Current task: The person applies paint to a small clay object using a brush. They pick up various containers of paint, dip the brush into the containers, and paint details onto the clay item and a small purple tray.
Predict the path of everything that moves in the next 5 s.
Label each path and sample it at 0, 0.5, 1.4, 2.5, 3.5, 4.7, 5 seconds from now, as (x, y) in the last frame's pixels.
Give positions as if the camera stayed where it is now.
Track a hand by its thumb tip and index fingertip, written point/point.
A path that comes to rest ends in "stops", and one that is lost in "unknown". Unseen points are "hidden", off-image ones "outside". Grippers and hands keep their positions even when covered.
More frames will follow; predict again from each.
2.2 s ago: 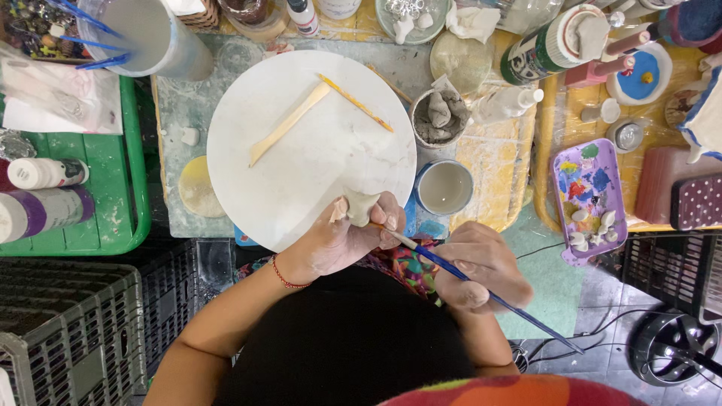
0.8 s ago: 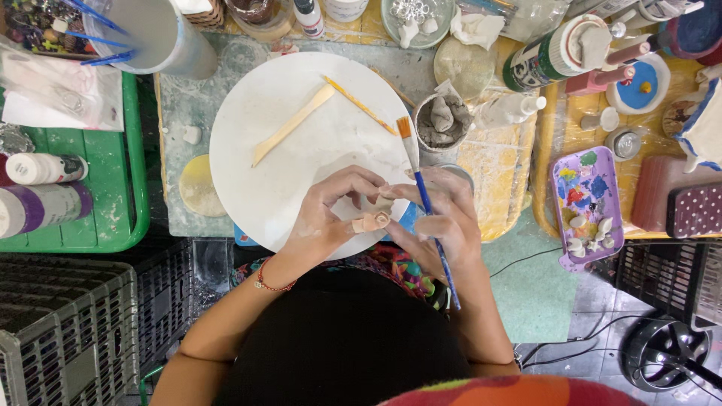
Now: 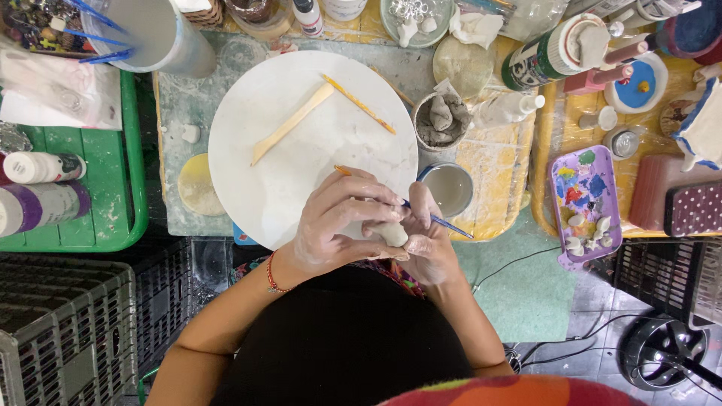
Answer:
small gray clay figure: (391, 232) (387, 229) (395, 200) (396, 205) (395, 214) (398, 205) (396, 205)
blue-handled paintbrush: (408, 205) (464, 223) (527, 225) (484, 290) (496, 282) (484, 293) (479, 295)
left hand: (404, 257)/(393, 213) (397, 253)/(389, 211) (399, 219)/(389, 189) (400, 224)/(402, 184) (397, 231)/(400, 192) (401, 228)/(401, 180) (399, 224)/(402, 175)
right hand: (412, 243)/(419, 219) (476, 224)/(439, 214) (510, 211)/(513, 209) (463, 268)/(469, 260) (491, 274)/(486, 261) (476, 288)/(466, 275) (464, 284)/(464, 266)

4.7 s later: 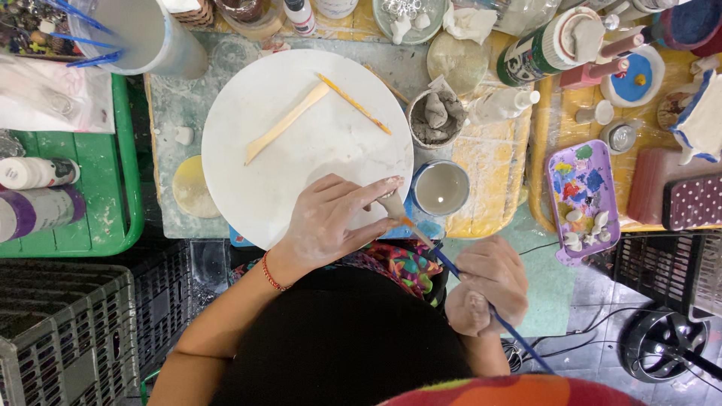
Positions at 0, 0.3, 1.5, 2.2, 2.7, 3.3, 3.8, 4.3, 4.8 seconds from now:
small gray clay figure: (391, 204) (390, 204) (371, 204) (383, 197) (383, 199) (356, 192) (350, 188) stops
blue-handled paintbrush: (476, 293) (470, 295) (443, 192) (439, 165) stops
left hand: (395, 227)/(393, 179) (393, 223)/(394, 174) (377, 212)/(390, 161) (382, 217)/(386, 159) (382, 218)/(372, 172) (355, 210)/(355, 163) (352, 213)/(347, 162) (320, 180)/(300, 195) (313, 180)/(311, 181)
right hand: (470, 287)/(461, 273) (458, 283)/(458, 265) (445, 205)/(449, 171) (392, 205)/(389, 185) (404, 197)/(393, 181) (427, 196)/(418, 213) (441, 195)/(432, 207) (357, 216)/(359, 171) (342, 205)/(342, 176)

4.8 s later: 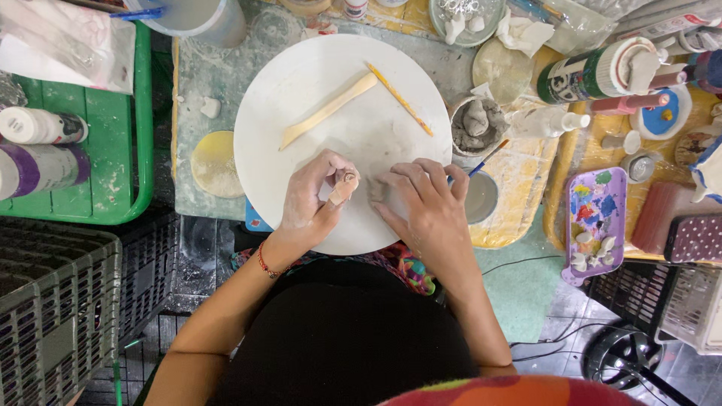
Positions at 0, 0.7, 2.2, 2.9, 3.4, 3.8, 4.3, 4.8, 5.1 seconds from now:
left hand: (354, 178)/(350, 179) (346, 171)/(343, 180) (350, 177)/(339, 190) (327, 156)/(270, 89) (326, 160)/(257, 95) (312, 156)/(278, 106) (306, 165)/(293, 137) (312, 174)/(289, 136) (311, 175)/(290, 139)
right hand: (377, 207)/(384, 178) (413, 198)/(423, 196) (384, 215)/(401, 180) (374, 169)/(381, 134) (368, 160)/(377, 121) (370, 157)/(382, 118) (376, 149)/(390, 112) (372, 157)/(383, 119) (372, 155)/(391, 119)

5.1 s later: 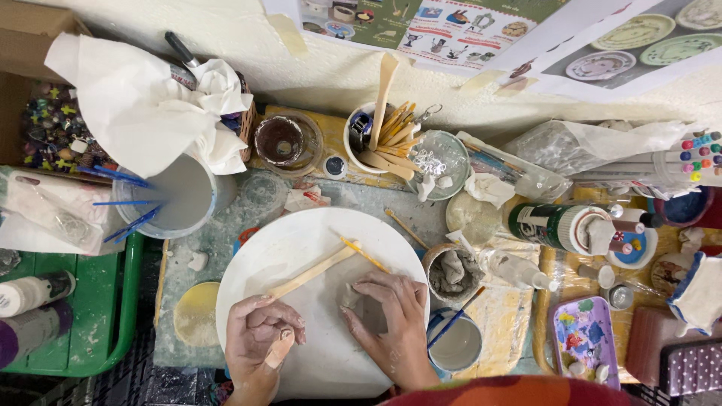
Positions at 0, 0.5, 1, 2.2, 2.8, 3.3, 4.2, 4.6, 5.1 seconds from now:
left hand: (287, 332)/(268, 298) (305, 336)/(281, 304) (311, 340)/(295, 309) (306, 346)/(291, 300) (260, 371)/(228, 309) (191, 394)/(183, 347) (284, 350)/(277, 325) (290, 352)/(284, 325) (309, 361)/(309, 334)
right hand: (345, 313)/(361, 285) (352, 312)/(358, 286) (340, 319)/(351, 292) (362, 372)/(371, 338) (328, 350)/(316, 338) (243, 347)/(242, 336) (312, 357)/(324, 318) (317, 367)/(328, 322) (339, 384)/(348, 345)

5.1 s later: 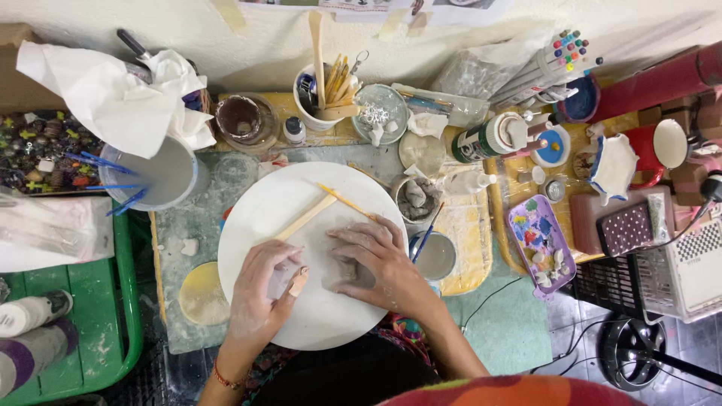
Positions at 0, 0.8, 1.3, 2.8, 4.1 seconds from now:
left hand: (304, 274)/(298, 249) (311, 269)/(305, 247) (274, 282)/(270, 266) outside (79, 403)/outside
right hand: (335, 291)/(334, 255) (336, 274)/(331, 239) (301, 279)/(279, 276) outside outside

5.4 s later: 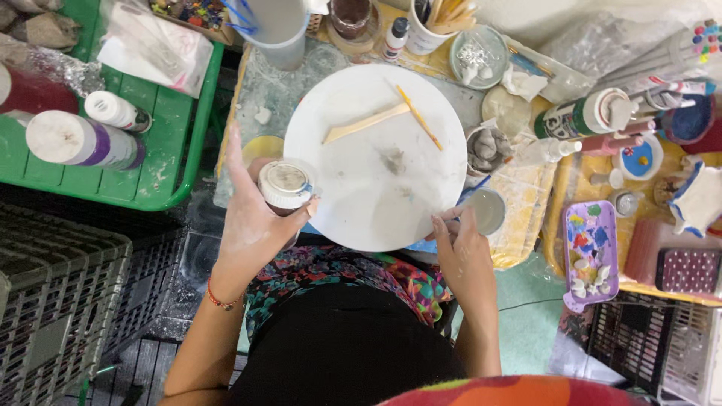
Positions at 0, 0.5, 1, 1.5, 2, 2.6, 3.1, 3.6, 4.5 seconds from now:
dark paint jar with white lid: (285, 188) (339, 185) (577, 241) (561, 242) (625, 247) (624, 234) (623, 231) (610, 205) (428, 158)
purple paint palette tray: (590, 251) (590, 251) (590, 241) (574, 234) (603, 220) (612, 218) (632, 233) (662, 245) (576, 220)
left hand: (313, 201)/(230, 124) (364, 202)/(291, 124) (566, 275)/(611, 177) (555, 272)/(589, 182) (621, 278)/(662, 197) (620, 261)/(673, 181) (622, 257)/(675, 173) (611, 228)/(660, 138) (441, 179)/(402, 66)
right hand: (435, 219)/(446, 219) (482, 222)/(492, 220) (553, 264)/(618, 260) (557, 269)/(606, 237) (591, 253)/(612, 236) (641, 241)/(643, 233) (671, 255)/(665, 248) (680, 284)/(692, 283) (565, 255)/(573, 249)

